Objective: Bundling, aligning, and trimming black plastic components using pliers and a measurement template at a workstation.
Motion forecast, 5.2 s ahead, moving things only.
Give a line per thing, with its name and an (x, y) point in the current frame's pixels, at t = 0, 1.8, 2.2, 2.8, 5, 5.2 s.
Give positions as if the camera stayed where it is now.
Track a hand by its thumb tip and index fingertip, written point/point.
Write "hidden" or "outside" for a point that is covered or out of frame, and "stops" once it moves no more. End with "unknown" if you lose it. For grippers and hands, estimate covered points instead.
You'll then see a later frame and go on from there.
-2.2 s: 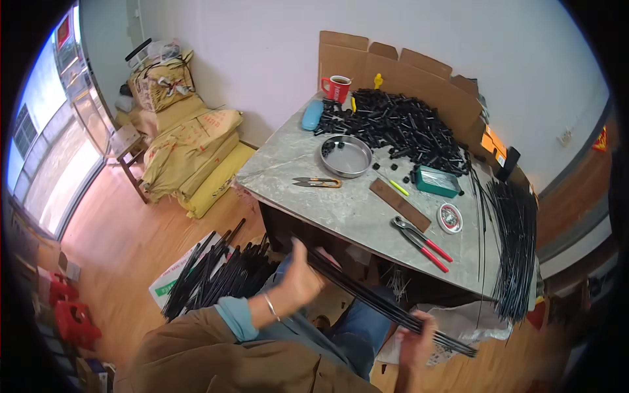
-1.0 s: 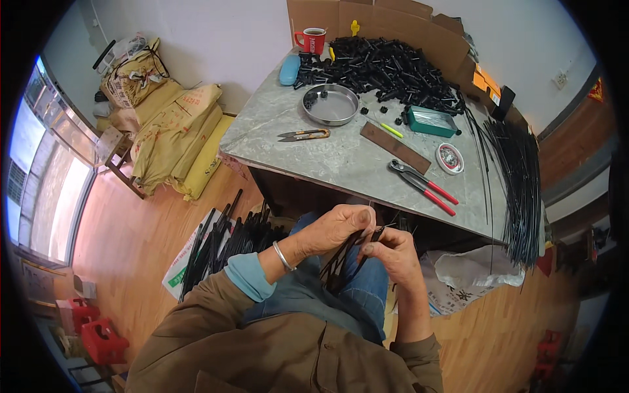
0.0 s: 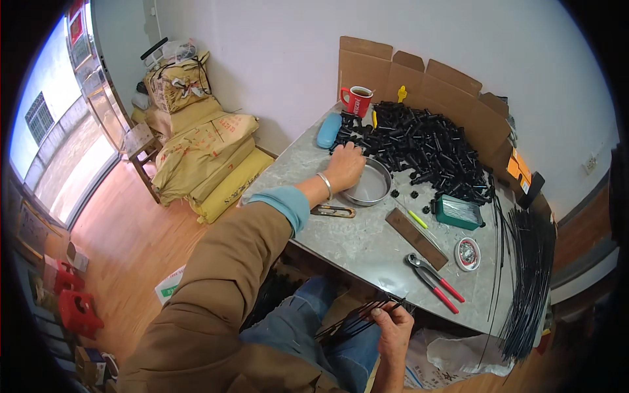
bundle of long black ribs: (356, 320) (359, 326) (359, 327) (356, 327) (353, 354) (362, 339)
small round black plastic hub: hidden (392, 285) (387, 281) (384, 289) (367, 335) (394, 305)
left hand: (358, 167)/(358, 165) (393, 279)/(396, 280) (390, 272)/(395, 276) (386, 280)/(390, 281) (364, 348)/(381, 342) (396, 304)/(404, 295)
right hand: (374, 311)/(374, 307) (377, 303)/(371, 305) (376, 304)/(368, 303) (366, 303)/(360, 304) (357, 339)/(360, 340) (379, 316)/(378, 322)

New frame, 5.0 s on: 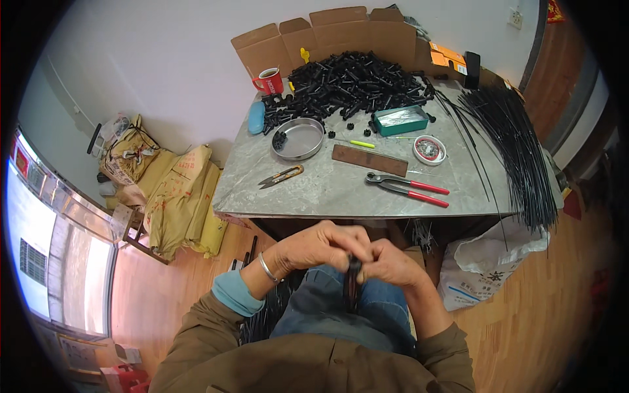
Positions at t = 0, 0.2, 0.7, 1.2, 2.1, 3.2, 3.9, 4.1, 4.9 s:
bundle of long black ribs: (352, 287) (356, 270) (353, 272) (352, 277) (340, 279) (328, 287) (317, 290) (314, 293) hidden
small round black plastic hub: (355, 263) (366, 225) (354, 219) (349, 229) hidden hidden hidden hidden hidden
red-handled pliers: (407, 189) (407, 189) (407, 189) (407, 189) (407, 189) (415, 195) (379, 257) (379, 265) (377, 278)
left hand: (349, 273)/(367, 262) (361, 222)/(368, 211) (357, 227)/(353, 215) (359, 239)/(358, 229) (337, 217)/(349, 228) (328, 209)/(353, 231) (324, 207)/(347, 227) (326, 213)/(348, 229) (325, 220)/(346, 239)
right hand: (353, 273)/(358, 274) (361, 243)/(366, 249) (351, 240)/(361, 246) (357, 247)/(360, 255) (356, 226)/(364, 229) (413, 221)/(422, 224) (386, 285)/(391, 277) (380, 304)/(381, 289) (383, 298)/(380, 299)

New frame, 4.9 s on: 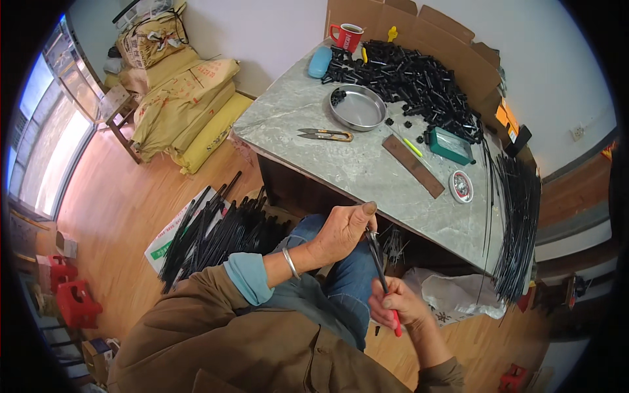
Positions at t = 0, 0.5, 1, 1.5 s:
red-handled pliers: (383, 280) (380, 294) (385, 280) (386, 283)
left hand: (370, 206)/(370, 230) (377, 216)/(372, 241) (374, 217)/(369, 243) (374, 217)/(369, 246)
right hand: (387, 302)/(380, 301) (381, 308)/(380, 317) (378, 289)/(374, 291) (379, 290)/(372, 301)

